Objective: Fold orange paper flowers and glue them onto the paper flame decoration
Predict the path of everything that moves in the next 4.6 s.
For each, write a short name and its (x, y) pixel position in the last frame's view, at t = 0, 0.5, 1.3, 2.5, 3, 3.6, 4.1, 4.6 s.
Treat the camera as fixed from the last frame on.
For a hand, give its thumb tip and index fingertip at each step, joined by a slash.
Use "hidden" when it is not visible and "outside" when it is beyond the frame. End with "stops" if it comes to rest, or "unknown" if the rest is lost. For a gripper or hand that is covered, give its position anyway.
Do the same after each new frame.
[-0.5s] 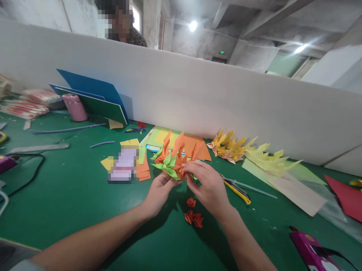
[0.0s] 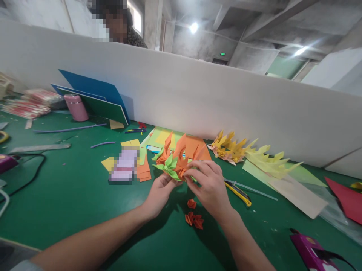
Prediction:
orange and green paper flame decoration: (175, 160) (176, 160) (177, 160) (176, 160) (176, 160) (175, 159) (167, 154) (164, 152)
folded orange paper flower: (182, 173) (182, 174) hidden hidden hidden (180, 169) (168, 161) (158, 159)
left hand: (185, 178)/(183, 173) (185, 180)/(185, 175) (185, 178)/(185, 174) (185, 180)/(187, 176) (186, 182)/(187, 178) (181, 173)/(181, 171) (177, 171)/(171, 168) (178, 172)/(170, 157)
right hand: (187, 173)/(185, 177) (185, 174)/(182, 178) (184, 175)/(181, 179) (184, 177)/(181, 179) (183, 177)/(180, 179) (195, 173)/(191, 173) (222, 184)/(228, 196) (213, 191)/(217, 194)

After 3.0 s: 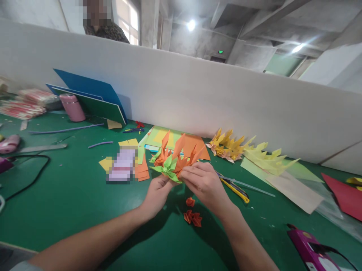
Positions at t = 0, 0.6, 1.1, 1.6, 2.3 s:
orange and green paper flame decoration: (174, 160) (172, 159) (164, 153) (162, 152) (154, 152)
folded orange paper flower: hidden (178, 169) (165, 160) (156, 158) (141, 159)
blue hot glue gun: hidden hidden (211, 180) (211, 178) (222, 171)
left hand: (184, 181)/(184, 177) (179, 172)/(178, 170) (174, 171)/(169, 168) (176, 172)/(167, 156) (167, 164)/(168, 159)
right hand: (181, 176)/(178, 178) (192, 172)/(188, 172) (220, 182)/(225, 194) (211, 189)/(216, 192) (215, 182)/(218, 177)

